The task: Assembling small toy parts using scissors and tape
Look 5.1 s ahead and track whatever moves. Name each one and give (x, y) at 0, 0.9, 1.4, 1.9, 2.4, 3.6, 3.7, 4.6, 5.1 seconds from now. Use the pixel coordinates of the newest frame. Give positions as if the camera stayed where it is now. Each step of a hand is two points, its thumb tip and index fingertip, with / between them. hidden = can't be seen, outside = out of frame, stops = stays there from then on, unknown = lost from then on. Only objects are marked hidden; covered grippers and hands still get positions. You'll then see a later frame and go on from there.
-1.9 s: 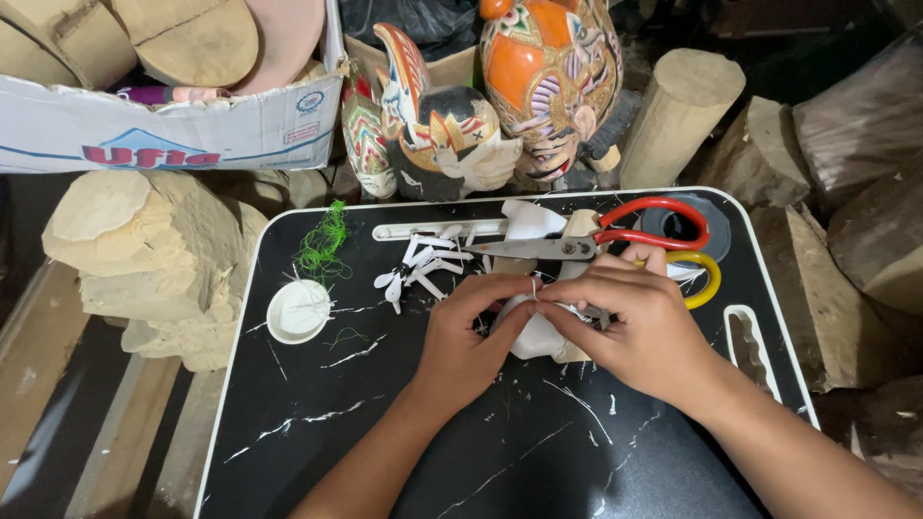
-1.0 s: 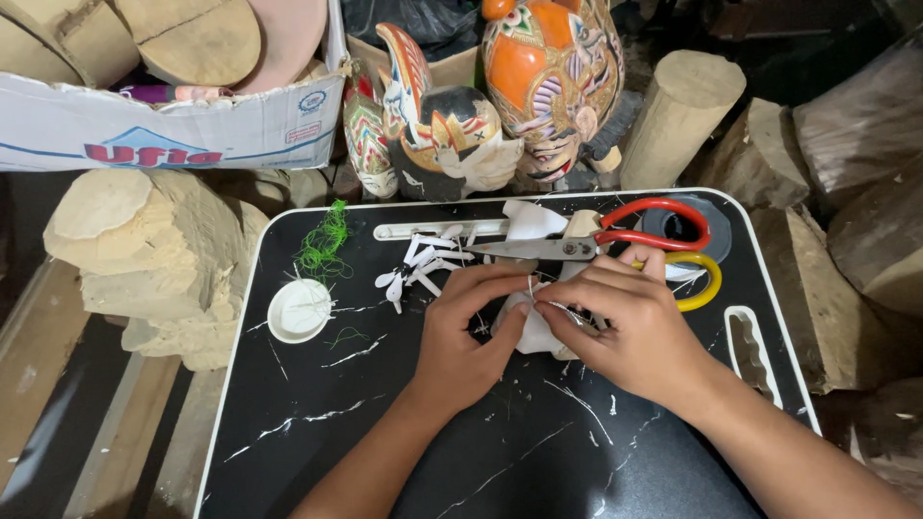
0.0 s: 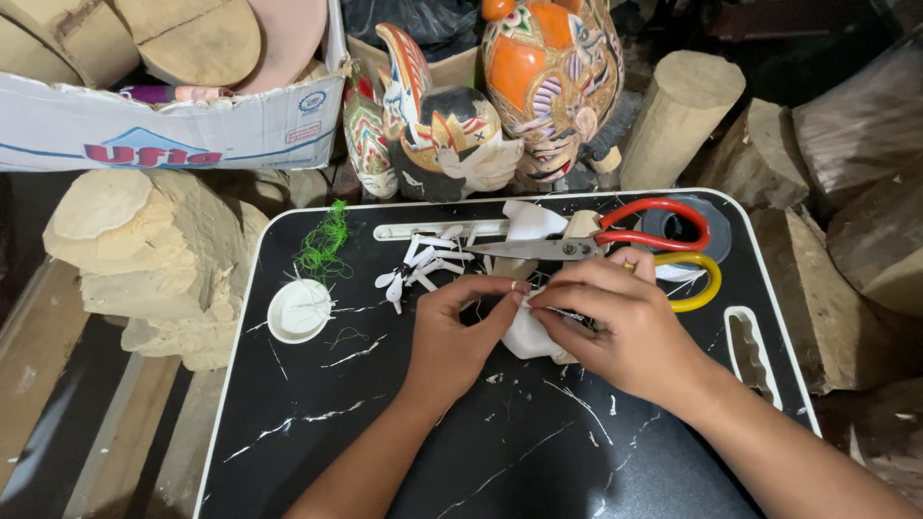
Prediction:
white jointed puppet arm: (575, 317) (582, 307) (582, 307) (570, 288) (568, 296) stops
right hand: (544, 325)/(538, 310) (537, 299)/(537, 299) (540, 298)/(538, 297) (536, 284)/(552, 283) (539, 290)/(540, 283) (539, 293)/(537, 289) (539, 294)/(536, 290) (534, 296)/(536, 291) (531, 296)/(532, 293)

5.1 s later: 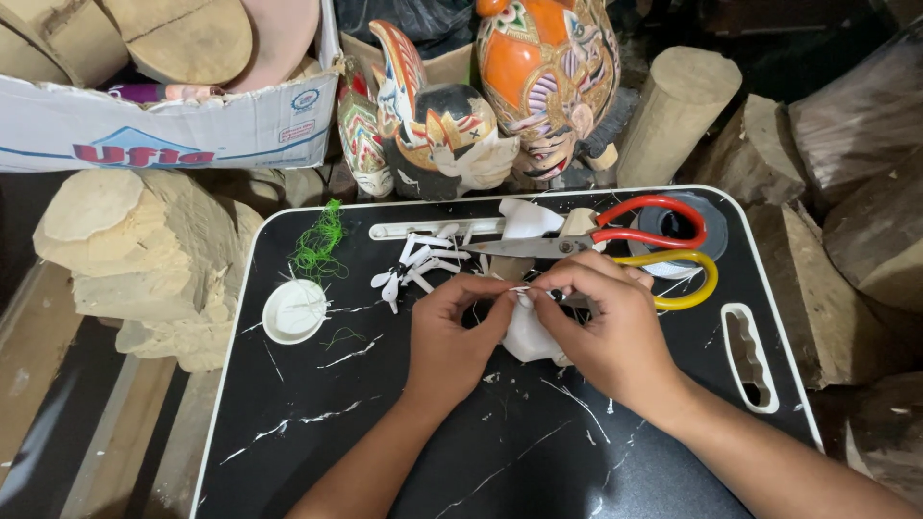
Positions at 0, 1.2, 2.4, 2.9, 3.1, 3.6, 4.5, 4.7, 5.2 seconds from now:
white jointed puppet arm: (560, 297) (580, 310) hidden hidden (610, 360) (609, 354) (607, 352) stops
thin white string: (522, 290) (530, 295) (542, 296) (539, 294) (538, 293) (544, 290) stops
left hand: (514, 298)/(515, 286) (530, 307)/(515, 275) (528, 314)/(528, 290) (525, 313)/(529, 291) (523, 308)/(533, 290) (524, 310)/(533, 285) (525, 311)/(536, 286) (532, 317)/(536, 291) (531, 316)/(538, 287)
right hand: (529, 296)/(530, 293) (534, 296)/(531, 295) (548, 294)/(544, 303) (551, 291)/(543, 299) (550, 288)/(543, 289) (559, 285)/(549, 284) (562, 280)/(550, 281) stops

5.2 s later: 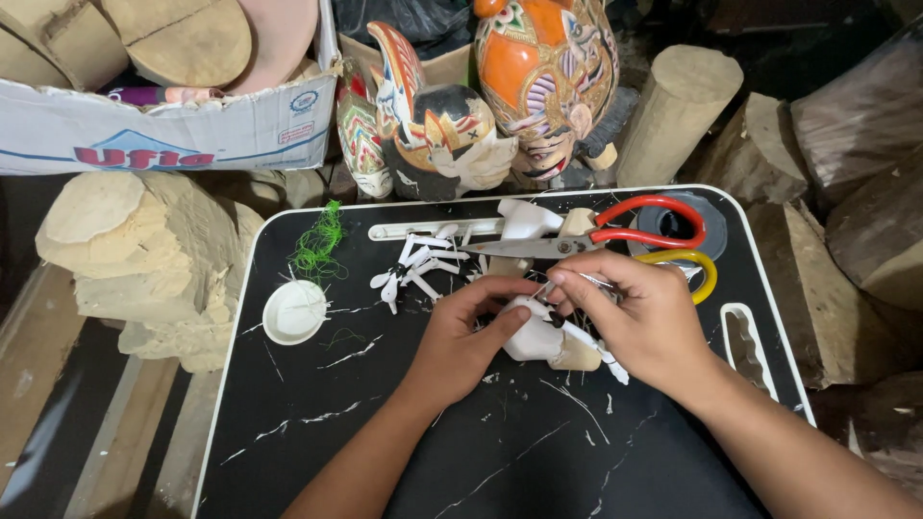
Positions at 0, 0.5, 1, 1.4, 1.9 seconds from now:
right hand: (558, 275)/(546, 280) (549, 281)/(537, 283) (564, 277)/(554, 276) (557, 282)/(550, 277) (562, 298)/(556, 284)

